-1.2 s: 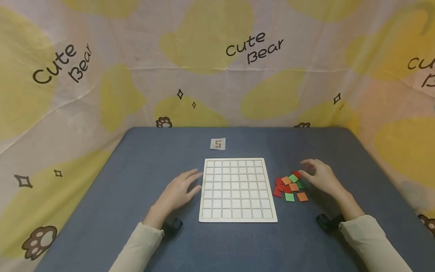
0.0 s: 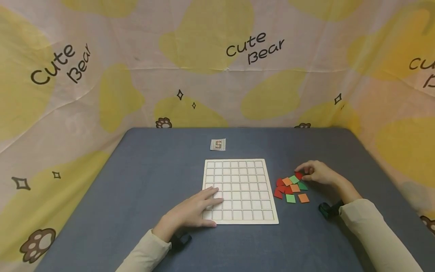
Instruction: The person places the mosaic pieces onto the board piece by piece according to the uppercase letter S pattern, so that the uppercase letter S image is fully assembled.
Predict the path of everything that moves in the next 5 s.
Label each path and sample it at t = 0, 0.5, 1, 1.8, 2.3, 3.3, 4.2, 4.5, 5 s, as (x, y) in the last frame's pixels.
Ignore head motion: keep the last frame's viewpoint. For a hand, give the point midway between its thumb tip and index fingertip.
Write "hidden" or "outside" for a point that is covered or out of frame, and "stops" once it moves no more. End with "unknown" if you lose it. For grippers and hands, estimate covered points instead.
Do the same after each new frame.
red quarter-circle mosaic tile: (299, 176) (301, 176) (302, 176) (293, 172) (282, 171) (259, 168) (248, 170) stops
right hand: (297, 176) (299, 178) (300, 179) (292, 175) (282, 173) (258, 172) (247, 172) stops

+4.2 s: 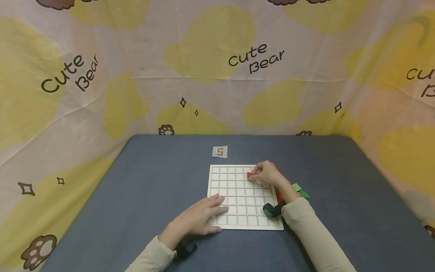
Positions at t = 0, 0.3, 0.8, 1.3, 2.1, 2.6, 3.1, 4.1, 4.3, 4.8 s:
right hand: (249, 178) (247, 179) (245, 178) (250, 177) (262, 180) (273, 183) (290, 193) (304, 203) (305, 204) (306, 207)

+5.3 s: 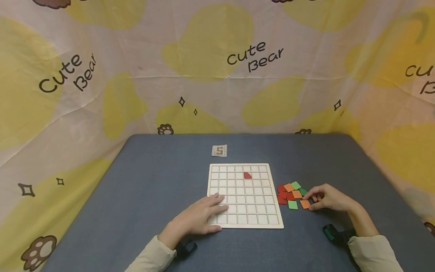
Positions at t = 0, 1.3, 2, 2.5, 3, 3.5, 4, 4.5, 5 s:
orange square mosaic tile: (305, 204) (297, 196) (286, 192) (279, 188) (272, 186) (265, 182) (259, 180) (253, 176) (248, 176)
right hand: (305, 205) (297, 199) (285, 194) (277, 191) (271, 188) (263, 185) (257, 183) (251, 179) (247, 177)

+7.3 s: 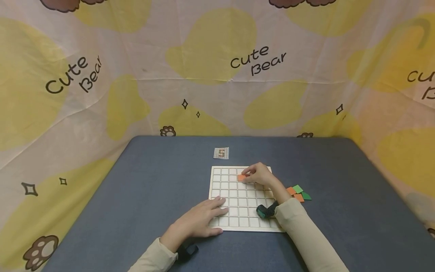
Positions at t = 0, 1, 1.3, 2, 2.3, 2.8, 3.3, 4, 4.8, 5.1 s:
right hand: (240, 178) (252, 181) (256, 183) (270, 188) (275, 190) (280, 191) (281, 192) (280, 190) stops

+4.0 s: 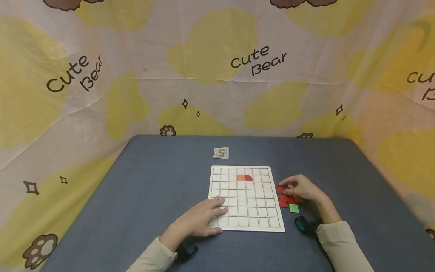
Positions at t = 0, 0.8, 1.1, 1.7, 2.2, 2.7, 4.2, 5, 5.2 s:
red quarter-circle mosaic tile: (280, 190) (280, 188) (280, 187) (273, 184) (265, 181) (257, 179) (239, 176) (234, 177) (234, 178)
right hand: (279, 190) (279, 189) (279, 189) (272, 186) (264, 182) (258, 180) (238, 177) (233, 179) (232, 178)

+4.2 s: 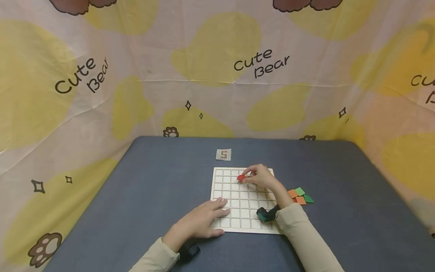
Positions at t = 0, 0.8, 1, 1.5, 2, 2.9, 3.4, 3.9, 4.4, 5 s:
right hand: (240, 179) (235, 180) (235, 180) (234, 179) (235, 180) (241, 183) (249, 186) (261, 187) (276, 189) (289, 190)

